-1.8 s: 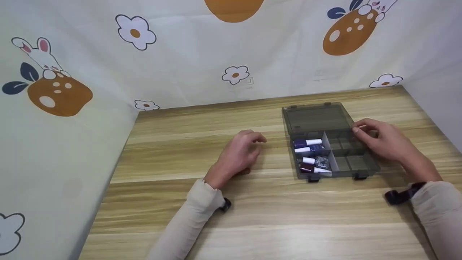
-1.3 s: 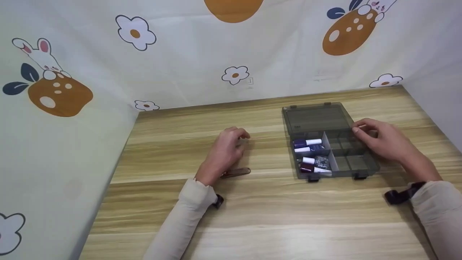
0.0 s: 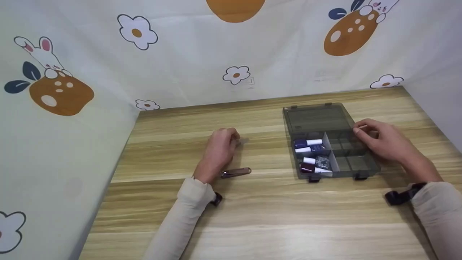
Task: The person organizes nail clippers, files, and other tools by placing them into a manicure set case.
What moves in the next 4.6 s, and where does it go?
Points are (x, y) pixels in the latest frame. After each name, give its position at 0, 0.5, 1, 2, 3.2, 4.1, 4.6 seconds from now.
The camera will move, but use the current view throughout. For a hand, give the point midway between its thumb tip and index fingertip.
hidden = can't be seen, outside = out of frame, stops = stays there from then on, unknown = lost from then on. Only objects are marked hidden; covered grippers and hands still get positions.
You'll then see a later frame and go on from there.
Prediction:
left hand: (235, 142) (243, 139) (255, 137) (279, 143) (310, 142) (330, 145) (332, 146)

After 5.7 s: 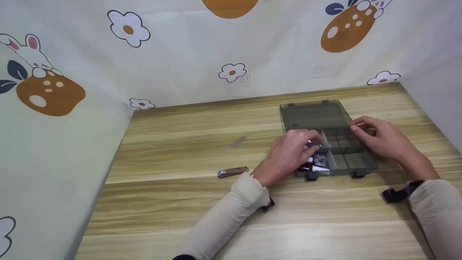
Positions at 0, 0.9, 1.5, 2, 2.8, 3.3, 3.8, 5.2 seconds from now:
small translucent nail file: (236, 142) (236, 142) hidden hidden hidden (241, 141) (243, 142) (257, 139)
left hand: (317, 146) (282, 143) (259, 142) (241, 140) (237, 142) (240, 141) (238, 142) (255, 140)

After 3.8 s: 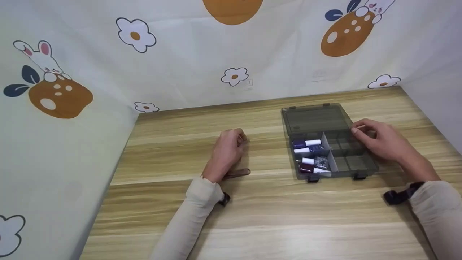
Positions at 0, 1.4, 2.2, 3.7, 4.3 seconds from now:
small translucent nail file: (245, 144) (259, 141) (293, 135) (327, 135) (335, 135)
left hand: (241, 144) (257, 142) (286, 140) (322, 138) (327, 136)

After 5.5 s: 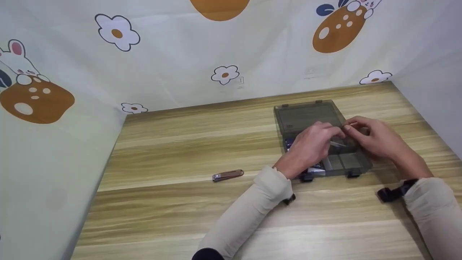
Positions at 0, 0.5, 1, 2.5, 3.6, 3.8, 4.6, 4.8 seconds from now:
metal nail clipper: (228, 175) (228, 175) (228, 175) (228, 175) (228, 175) (228, 175) (238, 181) (240, 180)
left hand: (331, 139) (322, 144) (308, 151) (267, 160) (241, 167) (239, 170) (236, 178) (238, 176)

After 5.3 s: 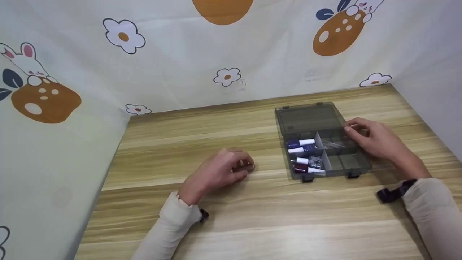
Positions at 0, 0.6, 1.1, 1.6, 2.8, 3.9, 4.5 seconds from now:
metal nail clipper: (245, 168) (255, 166) (266, 165) (277, 159) (318, 155) hidden hidden
left hand: (248, 171) (257, 170) (268, 168) (280, 163) (320, 158) (346, 163) (359, 164)

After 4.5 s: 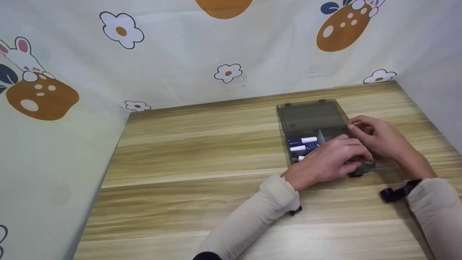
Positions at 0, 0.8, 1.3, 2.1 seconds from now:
left hand: (362, 163) (330, 149) (302, 139) (256, 132)
right hand: (345, 128) (344, 128) (345, 129) (341, 119)

